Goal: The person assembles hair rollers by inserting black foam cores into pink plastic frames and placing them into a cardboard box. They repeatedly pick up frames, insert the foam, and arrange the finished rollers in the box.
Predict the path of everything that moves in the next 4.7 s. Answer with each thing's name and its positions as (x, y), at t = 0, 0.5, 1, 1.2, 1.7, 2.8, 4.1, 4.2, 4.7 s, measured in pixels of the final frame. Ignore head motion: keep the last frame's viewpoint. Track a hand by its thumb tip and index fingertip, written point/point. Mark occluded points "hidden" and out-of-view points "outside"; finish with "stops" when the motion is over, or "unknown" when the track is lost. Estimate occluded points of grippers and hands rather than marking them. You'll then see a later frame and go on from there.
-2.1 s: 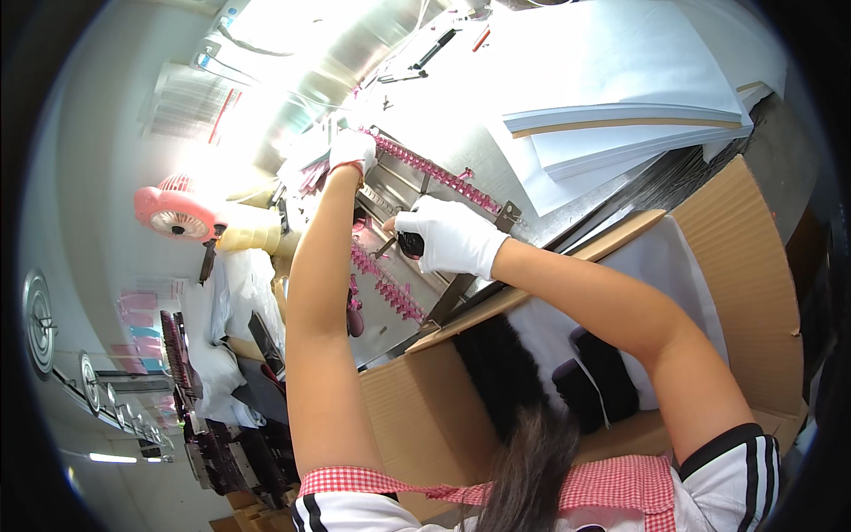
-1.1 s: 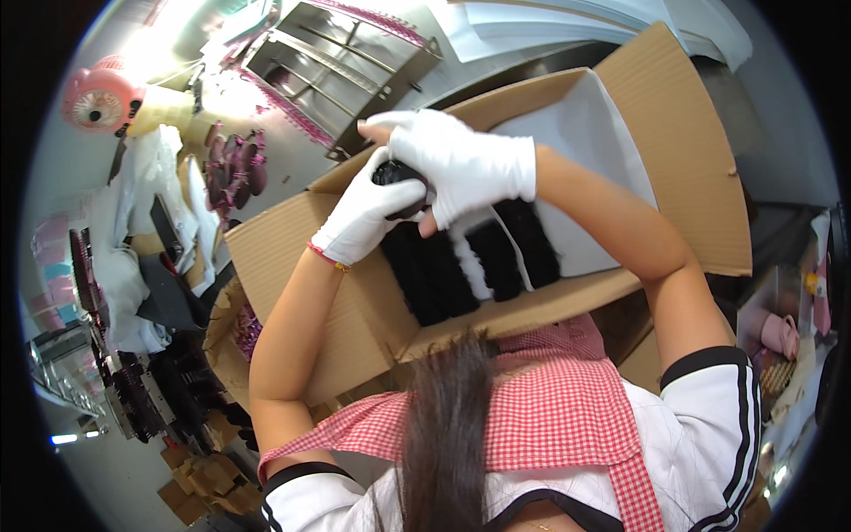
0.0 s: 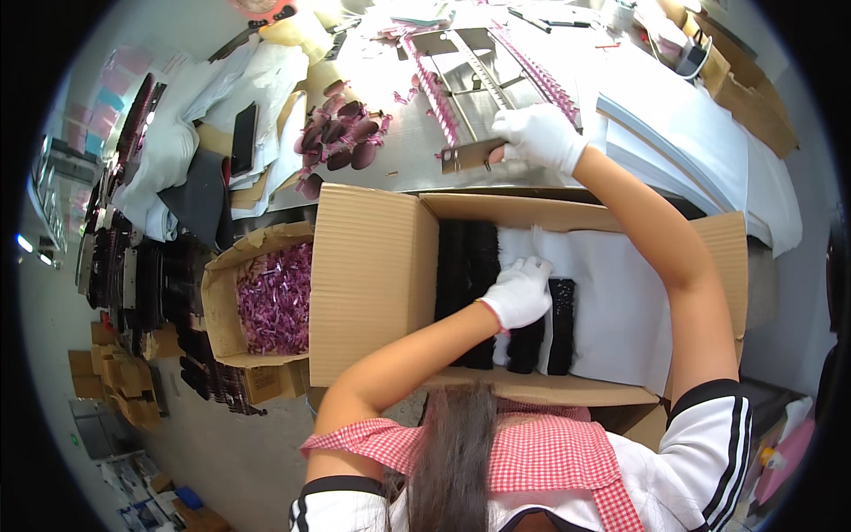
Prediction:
empty metal lens rack: (485, 86) (421, 63) (232, 175) (209, 236) (233, 284) (221, 283) hidden hidden hidden
thin metal rod: hidden outside (392, 143) hidden hidden hidden hidden hidden hidden
left hand: (538, 285)/(542, 273) (371, 102)/(316, 4) (223, 209)/(191, 155) (202, 260)/(179, 212) (222, 304)/(200, 255) (195, 289)/(213, 259) (410, 248)/(415, 213) (412, 265)/(417, 230) (410, 265)/(414, 240)
right hand: (491, 158)/(506, 137) outside/(541, 24) (439, 109)/(434, 109) (502, 46)/(486, 52) (341, 113)/(320, 115) (767, 243)/(758, 243) unknown

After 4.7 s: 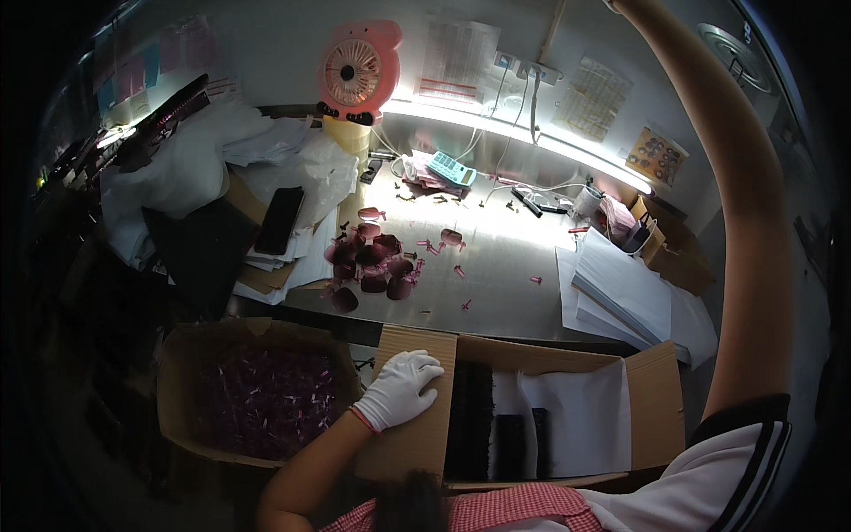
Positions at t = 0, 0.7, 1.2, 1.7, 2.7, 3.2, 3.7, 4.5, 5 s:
single purple lens: (451, 238) (444, 234) (441, 301) (409, 360) hidden hidden hidden hidden hidden
left hand: (433, 392)/(439, 371) (440, 373)/(445, 355) (425, 307)/(424, 277) (413, 350)/(422, 369) (506, 415)/(491, 409) (515, 402)/(506, 384) (586, 516)/(609, 499) outside outside
right hand: outside (447, 243)/(451, 239) (443, 294)/(440, 290) (417, 328)/(414, 325) (606, 465)/(613, 446) outside outside outside outside

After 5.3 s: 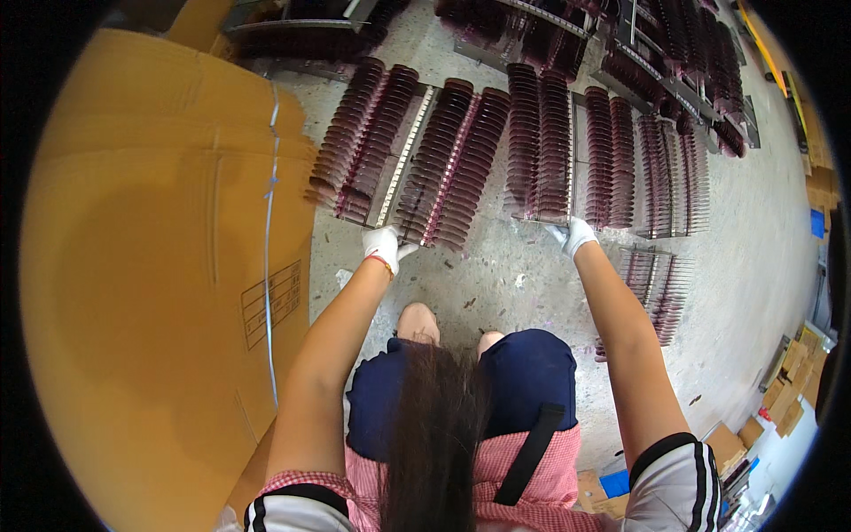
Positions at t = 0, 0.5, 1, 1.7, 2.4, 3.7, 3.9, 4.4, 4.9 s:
metal rack of purple lenses: (569, 146) (692, 265) hidden hidden hidden outside outside outside outside
metal rack of purple lenses: (408, 153) (413, 364) outside (187, 484) (168, 407) (168, 407) (168, 407) hidden hidden
left hand: (396, 229)/(401, 224) (397, 487)/(407, 474) unknown
right hand: (562, 214)/(553, 207) (664, 322)/(658, 322) (809, 392)/(806, 383) unknown

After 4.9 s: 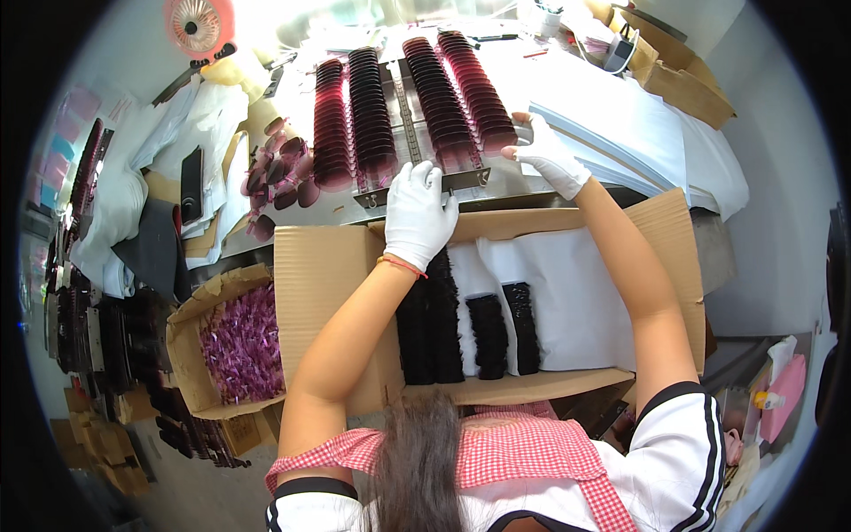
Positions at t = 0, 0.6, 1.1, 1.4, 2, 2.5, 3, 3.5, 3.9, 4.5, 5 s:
stack of dark lenses: hidden (474, 139) (443, 177) (450, 174) (454, 175) (456, 172) (459, 178) (446, 181) (455, 171) stops
left hand: (447, 197)/(440, 172) (440, 196)/(435, 170) (463, 171)/(455, 170) (456, 177)/(456, 174) (450, 156)/(452, 152) (471, 173)/(463, 171) (467, 182)/(465, 176) (423, 147)/(438, 141) (472, 165)/(467, 170) (470, 184)/(469, 176) (470, 177)/(471, 170)
right hand: (506, 154)/(510, 120) (488, 140)/(467, 115) (495, 114)/(506, 91) (475, 119)/(462, 93) (484, 115)/(468, 88) (469, 86)/(476, 62) (457, 95)/(445, 72) (459, 115)/(442, 98) (458, 68)/(467, 47) (445, 72)/(432, 54) (458, 56)/(447, 46)

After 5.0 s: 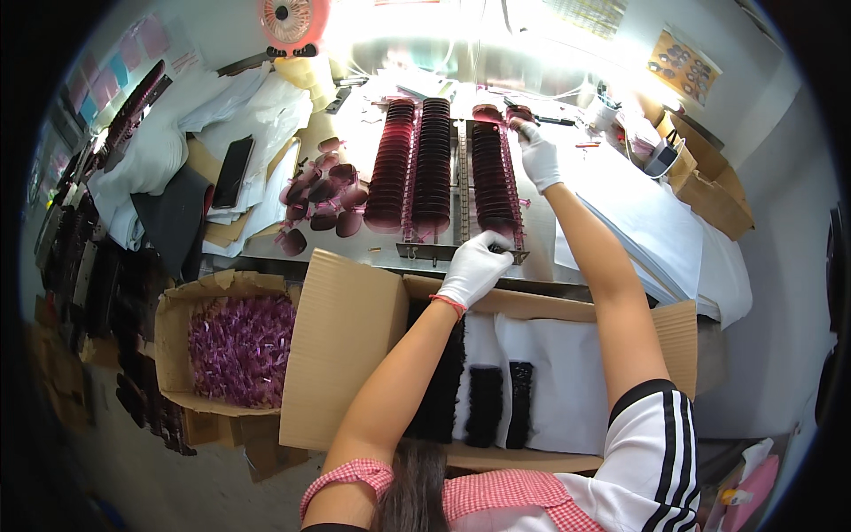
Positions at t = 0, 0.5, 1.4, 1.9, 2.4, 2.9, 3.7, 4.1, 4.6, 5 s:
stack of dark lenses: (497, 249) (456, 195) (421, 232) (486, 260) (478, 260) (501, 262) (513, 364) hidden hidden hidden
stack of dark lenses: hidden hidden hidden hidden hidden hidden hidden hidden (427, 212) (408, 248)
left hand: (508, 254)/(509, 247) (422, 180)/(416, 178) (393, 196)/(412, 194) (507, 260)/(499, 256) (502, 259)/(492, 256) (480, 239)/(508, 225) (404, 260)/(375, 247) (412, 240)/(406, 230) (418, 242)/(414, 232) (398, 237)/(391, 226)
right hand: (521, 133)/(514, 119) (451, 201)/(439, 182) (413, 233)/(402, 206) (516, 123)/(524, 107) (512, 131)/(503, 119) (498, 271)/(502, 233) (509, 370)/(510, 336) (444, 229)/(466, 188) (426, 224)/(414, 189) (432, 221)/(413, 191)

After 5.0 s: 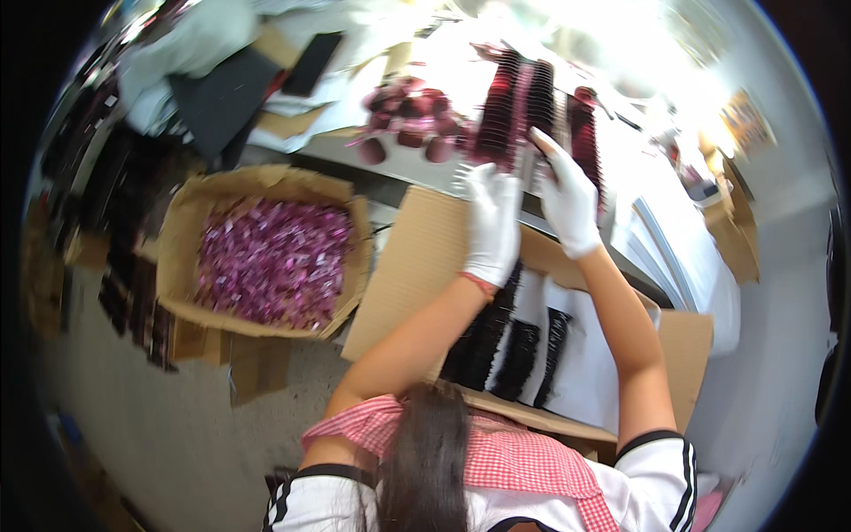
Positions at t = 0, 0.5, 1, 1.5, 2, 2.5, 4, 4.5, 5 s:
stack of dark lenses: (505, 190) (514, 189) (522, 188) (529, 187) (534, 195) (539, 198) (541, 207) (536, 192) (587, 283)
left hand: (503, 177)/(490, 164) (546, 197)/(543, 187) (549, 205)/(549, 193) (543, 180)/(541, 177) (548, 196)/(541, 192) (549, 203)/(541, 200) (546, 217)/(544, 207) (554, 190)/(552, 175) (589, 277)/(588, 249)
right hand: (540, 173)/(534, 140) (546, 123)/(556, 105) (532, 131)/(532, 102) (543, 121)/(537, 95) (533, 104)/(553, 88) (524, 108)/(520, 83) (518, 85)/(520, 61) (559, 103)/(551, 84) (577, 302)/(586, 267)

